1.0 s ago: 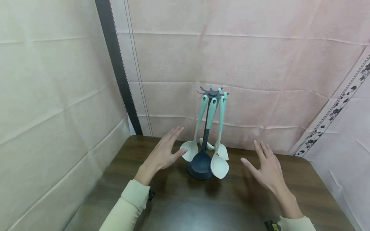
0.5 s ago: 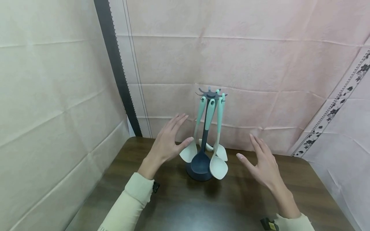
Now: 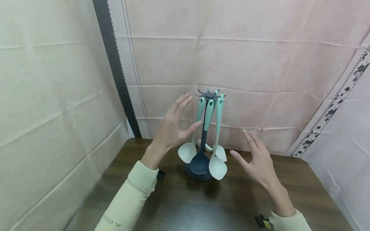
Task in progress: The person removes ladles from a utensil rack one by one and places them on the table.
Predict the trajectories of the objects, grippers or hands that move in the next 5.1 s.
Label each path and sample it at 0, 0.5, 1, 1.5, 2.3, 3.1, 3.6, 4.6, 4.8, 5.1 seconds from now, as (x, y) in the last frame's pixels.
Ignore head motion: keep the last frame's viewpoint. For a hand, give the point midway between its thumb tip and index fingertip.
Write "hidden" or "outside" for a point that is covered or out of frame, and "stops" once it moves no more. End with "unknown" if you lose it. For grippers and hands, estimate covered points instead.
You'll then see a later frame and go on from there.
white ladle with mint handle: (194, 135) (194, 135) (194, 135) (194, 135) (194, 146) (197, 139) (196, 143) (201, 145) stops
dark ladle with mint handle: (204, 138) (204, 138) (204, 138) (204, 138) (202, 138) (201, 139) (199, 141) (193, 148) (192, 149) (189, 154)
white ladle with mint handle: (217, 141) (217, 141) (217, 141) (216, 140) (214, 139) (211, 144) (207, 147) (194, 147) stops
white ladle with mint handle: (219, 144) (219, 144) (219, 144) (220, 146) (217, 143) (219, 135) (219, 139) (210, 146) stops
left hand: (194, 111) (207, 101) (218, 96) (219, 96) (215, 95) (219, 100) (220, 101) (215, 104) stops
right hand: (237, 142) (228, 140) (226, 140) (226, 142) (226, 142) (227, 139) (227, 135) (214, 135) stops

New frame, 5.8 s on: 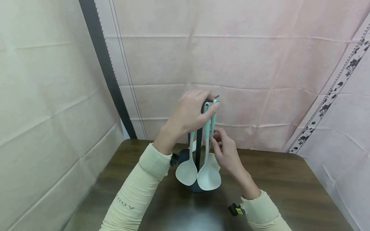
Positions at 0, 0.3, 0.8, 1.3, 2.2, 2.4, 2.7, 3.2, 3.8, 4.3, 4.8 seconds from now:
white ladle with mint handle: (212, 136) (213, 136) (213, 138) (206, 138) (209, 140) (210, 141) (210, 140) (212, 140) (221, 140) (232, 139) (242, 142)
white ladle with mint handle: (194, 144) (195, 144) (192, 143) (199, 142) (198, 140) (199, 137) stops
dark ladle with mint handle: (186, 151) (184, 154) (180, 149) (185, 138) stops
white ladle with mint handle: (191, 146) (191, 146) (186, 143) (181, 140) stops
white ladle with mint handle: (207, 148) (207, 148) (202, 145) (195, 143) stops
left hand: (213, 104) (214, 103) (211, 101) (209, 99) (206, 99) (206, 99) (206, 99) (206, 99) (206, 99) (209, 100) (211, 102)
right hand: (209, 135) (211, 135) (210, 132) (205, 115) (204, 107) (205, 107) (205, 106) (208, 105) (218, 104) (230, 102) (240, 106)

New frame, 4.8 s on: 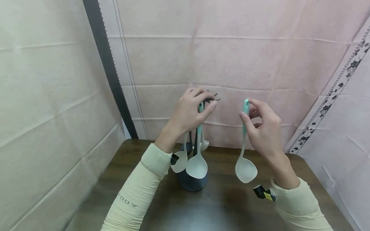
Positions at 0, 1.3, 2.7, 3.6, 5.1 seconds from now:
white ladle with mint handle: (244, 142) (267, 149) (284, 167) (296, 184) (309, 201)
right hand: (242, 106) (265, 108) (282, 125) (288, 143) (298, 172)

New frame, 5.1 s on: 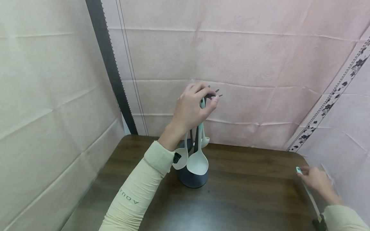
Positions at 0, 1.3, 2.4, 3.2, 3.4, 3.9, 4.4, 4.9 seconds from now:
white ladle with mint handle: (312, 200) (317, 206) (321, 202) stops
dark ladle with mint handle: (191, 135) (191, 135) (186, 148) (185, 145) (185, 146) (184, 143) (185, 145) (191, 139)
white ladle with mint handle: (186, 137) (186, 137) (178, 167) (178, 156) (180, 141) (179, 133) (179, 149) (178, 142)
white ladle with mint handle: (200, 138) (200, 138) (195, 140) (193, 139) (192, 138) (188, 136) (190, 138) (189, 141)
left hand: (215, 98) (215, 98) (210, 97) (208, 97) (210, 97) (206, 99) (211, 94) (204, 96)
right hand: (298, 170) (298, 177) (290, 155) (275, 138) (273, 138) (262, 140) (256, 143) (248, 143)

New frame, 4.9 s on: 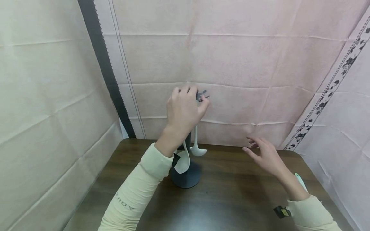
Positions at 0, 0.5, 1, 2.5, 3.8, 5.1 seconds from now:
white ladle with mint handle: (196, 131) (194, 128) (196, 130) (195, 130) (202, 128) (209, 127)
dark ladle with mint handle: (186, 140) (191, 134) (193, 130) (197, 141) (194, 133) (194, 132)
white ladle with mint handle: (184, 142) (177, 133) (178, 132) (179, 149) stops
right hand: (244, 143) (226, 133) (213, 119) (200, 97) (201, 99) (203, 95)

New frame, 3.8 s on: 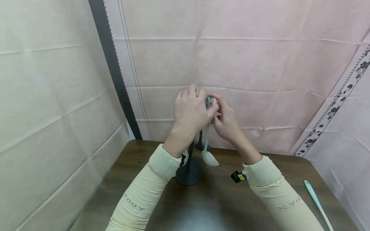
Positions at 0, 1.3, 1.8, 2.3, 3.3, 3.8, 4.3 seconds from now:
white ladle with mint handle: (208, 133) (215, 132) (216, 133) (216, 134) (226, 134) (228, 139) (232, 143)
right hand: (207, 103) (210, 99) (211, 102) (213, 100) (226, 98) (227, 103) (230, 107)

